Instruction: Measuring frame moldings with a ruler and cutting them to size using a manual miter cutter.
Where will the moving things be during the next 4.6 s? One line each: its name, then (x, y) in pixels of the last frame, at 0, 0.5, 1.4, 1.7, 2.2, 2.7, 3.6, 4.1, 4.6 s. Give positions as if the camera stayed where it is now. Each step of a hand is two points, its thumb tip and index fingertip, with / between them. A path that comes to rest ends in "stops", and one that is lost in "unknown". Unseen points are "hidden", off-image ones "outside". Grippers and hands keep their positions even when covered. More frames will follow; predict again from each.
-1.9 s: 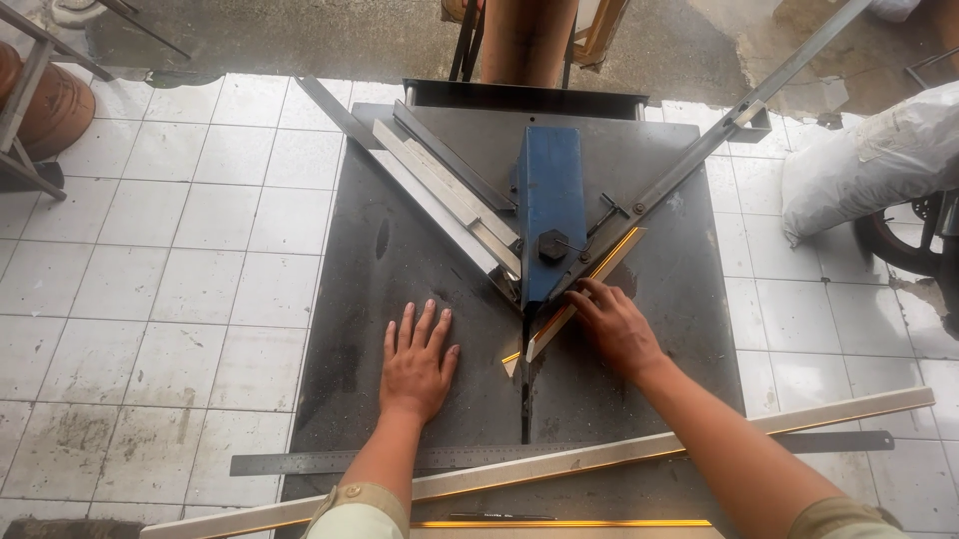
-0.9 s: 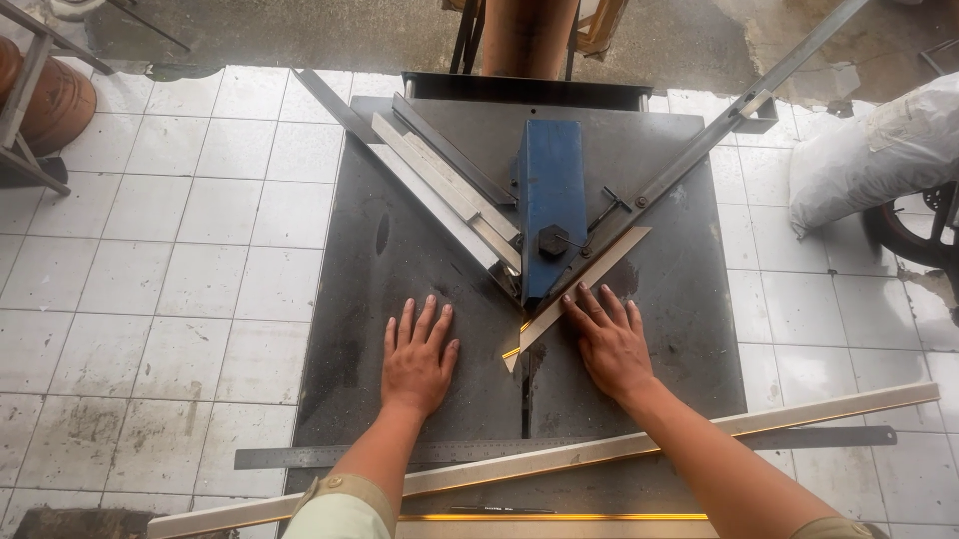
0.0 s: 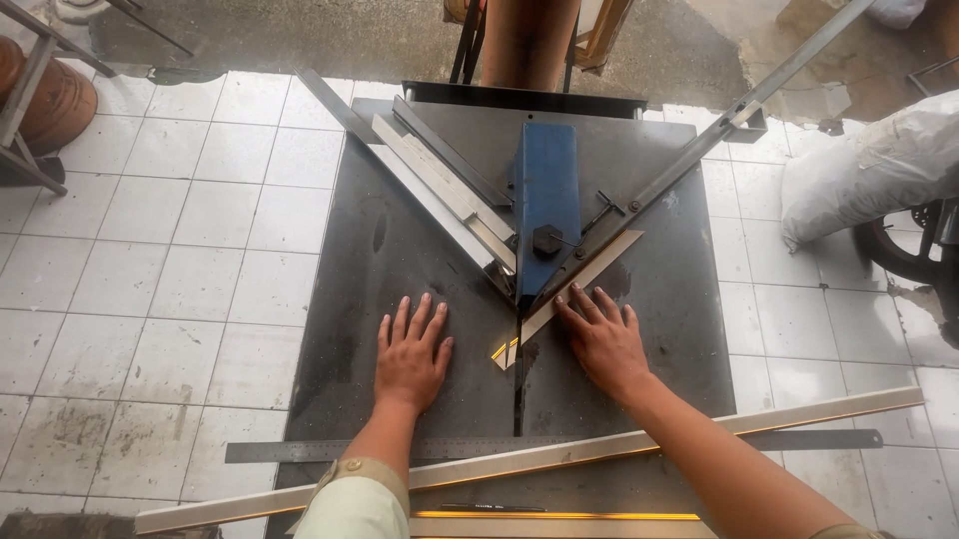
short gold-trimmed molding piece: (581, 286) (588, 296) (582, 289) (582, 290) (582, 286) (579, 245) (584, 292) stops
thin molding offcut: (512, 352) (512, 352) (512, 352) (512, 352) (512, 352) (512, 352) (409, 326) (407, 314) (415, 309)
left hand: (450, 340)/(446, 306) (451, 344)/(445, 310) (451, 345)/(445, 310) (451, 345)/(445, 310) (450, 340)/(446, 305) (465, 304)/(460, 290) (411, 335)/(410, 325) stops
right hand: (576, 332)/(557, 301) (574, 334)/(565, 307) (568, 337)/(562, 301) (565, 340)/(560, 301) (568, 336)/(561, 295) (577, 297)/(560, 252) (574, 323)/(556, 305) (566, 329)/(555, 311) (568, 330)/(552, 296)

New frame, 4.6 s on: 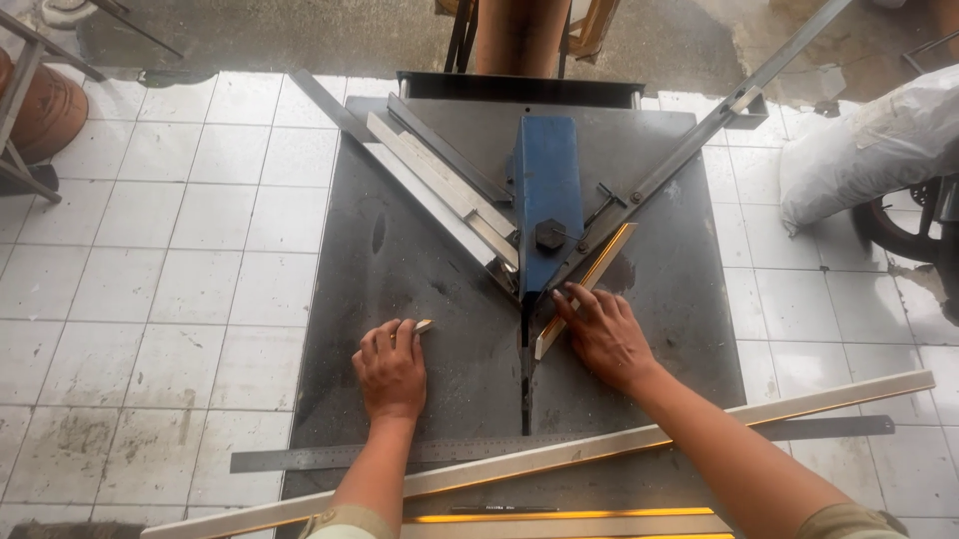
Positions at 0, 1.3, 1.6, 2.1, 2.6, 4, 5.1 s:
short gold-trimmed molding piece: (586, 287) (583, 279) (578, 251) (579, 267) (589, 292) (582, 272) (581, 273)
thin molding offcut: (423, 325) (428, 320) (428, 291) (430, 311) stops
left hand: (414, 339)/(413, 329) (414, 337)/(413, 328) (416, 301)/(416, 295) (415, 318)/(416, 314) (415, 330)/(415, 325) stops
right hand: (572, 329)/(555, 295) (579, 334)/(562, 292) (574, 301)/(557, 261) (573, 320)/(558, 281) (579, 314)/(561, 302) (578, 315)/(563, 279) (575, 315)/(563, 279)

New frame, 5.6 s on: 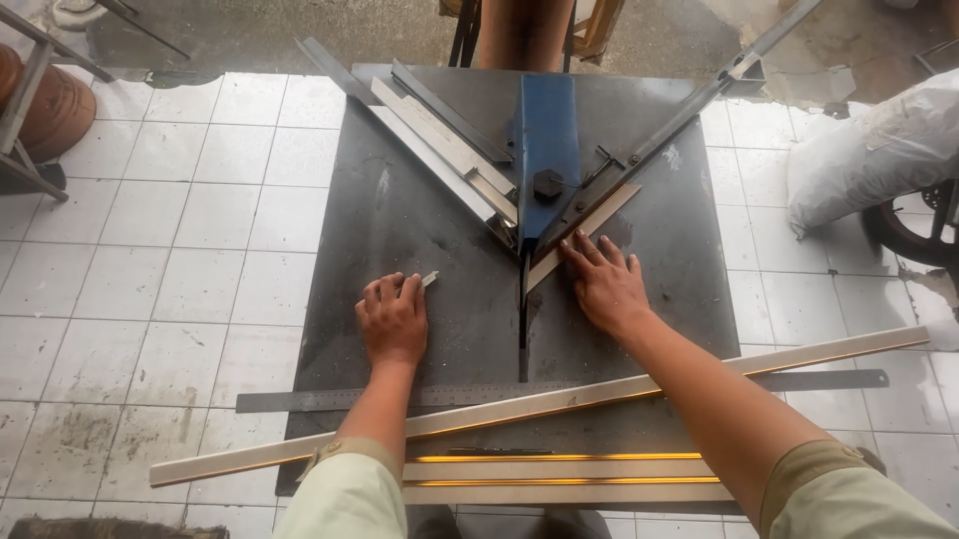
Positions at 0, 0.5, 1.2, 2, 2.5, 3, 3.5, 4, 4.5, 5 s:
short gold-trimmed molding piece: (583, 235) (584, 286) (582, 289) (595, 264) (598, 260) (588, 265) (581, 276) (579, 281) stops
metal sliding stop block: (745, 75) (745, 75) (745, 75) (786, 90) (767, 98) (767, 101) (698, 168) (661, 203) stops
thin molding offcut: (430, 279) (424, 326) stops
left hand: (418, 288)/(419, 284) (414, 338)/(407, 326) (663, 282)/(635, 252) (647, 291)/(620, 282) (644, 285)/(614, 290) (636, 295)/(604, 292) (652, 283)/(636, 261) (655, 288)/(638, 262) stops
right hand: (579, 279)/(564, 246) (586, 334)/(568, 293) (596, 308)/(582, 283) (751, 110)/(753, 110) (739, 86)/(745, 103) (749, 78)/(756, 106) (678, 129)/(681, 111) (632, 181)/(639, 178) (617, 205)/(640, 192) (622, 206)/(638, 189)

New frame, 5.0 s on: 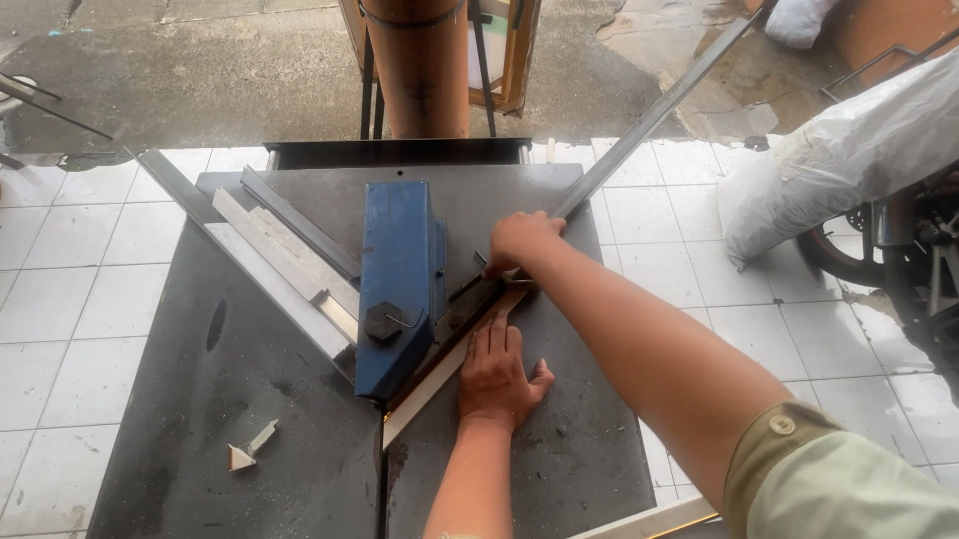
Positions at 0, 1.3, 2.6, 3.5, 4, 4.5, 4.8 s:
short gold-trimmed molding piece: (451, 367) (436, 377) (454, 296) (437, 487) outside outside outside
long gold-trimmed molding strip: (659, 523) (659, 523) (659, 523) (659, 523) (659, 523) outside outside
left hand: (542, 367)/(515, 341) (508, 429)/(497, 397) (272, 408)/(254, 360) outside outside outside outside
right hand: (490, 274)/(512, 252) (509, 287)/(521, 285) (449, 353)/(437, 308) (413, 525)/(401, 507) outside outside outside

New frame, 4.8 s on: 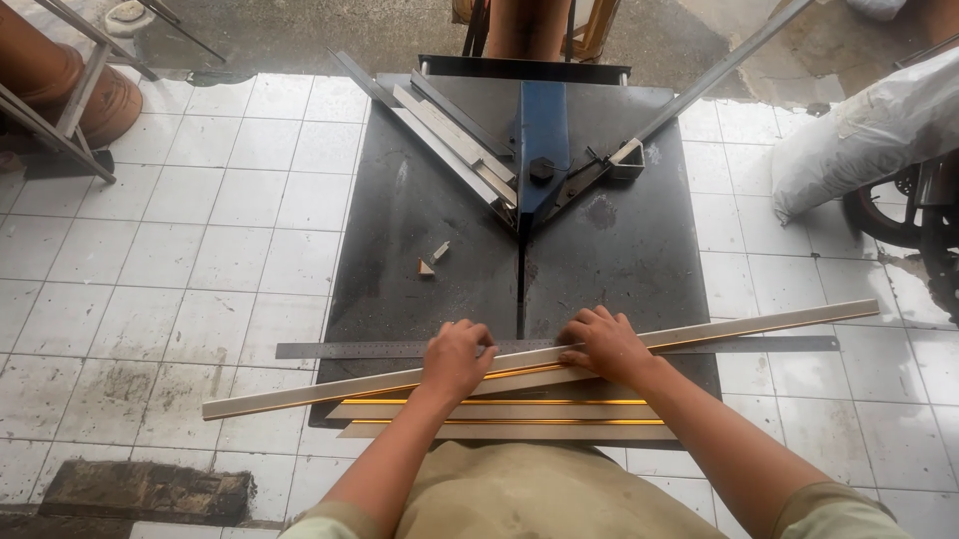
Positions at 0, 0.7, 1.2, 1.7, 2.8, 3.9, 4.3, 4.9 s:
long gold-trimmed molding strip: (541, 358) (541, 318) (397, 126) (365, 120) (391, 148) (394, 118) (395, 105) (398, 147)
left hand: (490, 351)/(488, 350) (511, 326)/(505, 327) (354, 14)/(367, 29) (432, 167)/(400, 167) (503, 239)/(469, 210) (496, 209)/(466, 179) (496, 197)/(467, 167) (496, 253)/(476, 227)
right hand: (563, 356)/(564, 341) (573, 316)/(569, 302) (474, 234)/(478, 203) (527, 293)/(545, 296) (565, 264)/(568, 247) (573, 239)/(581, 218) (571, 226)/(578, 206) (536, 297)/(541, 282)

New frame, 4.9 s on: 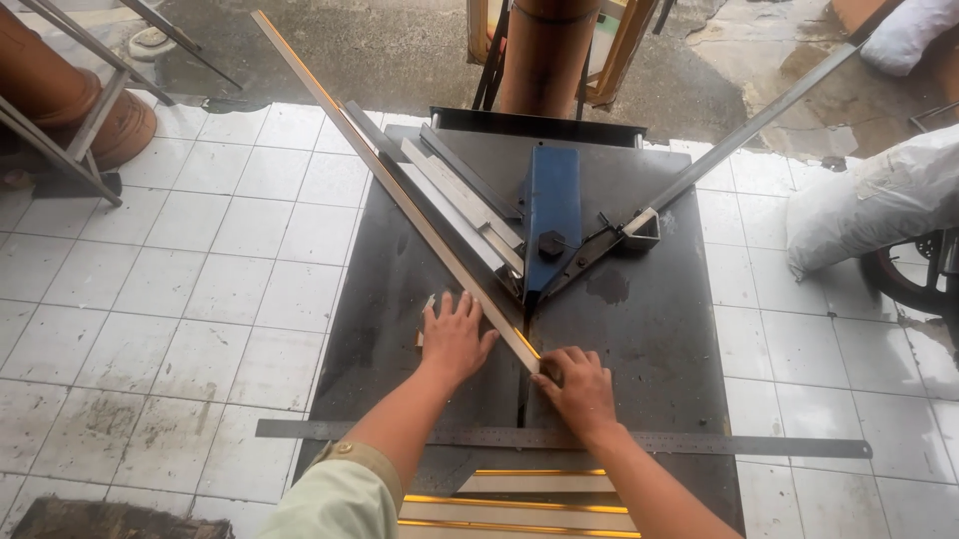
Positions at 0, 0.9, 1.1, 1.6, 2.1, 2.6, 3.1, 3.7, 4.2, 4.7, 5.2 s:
long gold-trimmed molding strip: (402, 199) (355, 241) (311, 269) (296, 333) (372, 357) (379, 366) (379, 366) (379, 366) (379, 366) (356, 369) (439, 377)
thin molding offcut: hidden hidden hidden hidden (460, 360) (508, 350) hidden hidden hidden hidden hidden
left hand: (495, 333)/(475, 300) (407, 362)/(424, 352) (344, 347)/(366, 348) (406, 390)/(397, 394) (469, 360)/(451, 348) (510, 347)/(500, 342) (782, 361)/(760, 335) (731, 368)/(700, 320) (726, 348)/(704, 326) (495, 394)/(488, 362) (439, 397)/(453, 371)
right hand: (536, 378)/(543, 361) (412, 321)/(426, 312) (409, 335)/(429, 348) (550, 384)/(581, 401) (714, 359)/(735, 382) (519, 324)/(518, 334) (710, 333)/(693, 322) (701, 305)/(694, 297) (733, 280)/(715, 287) (603, 401)/(593, 373) (613, 316)/(607, 291)

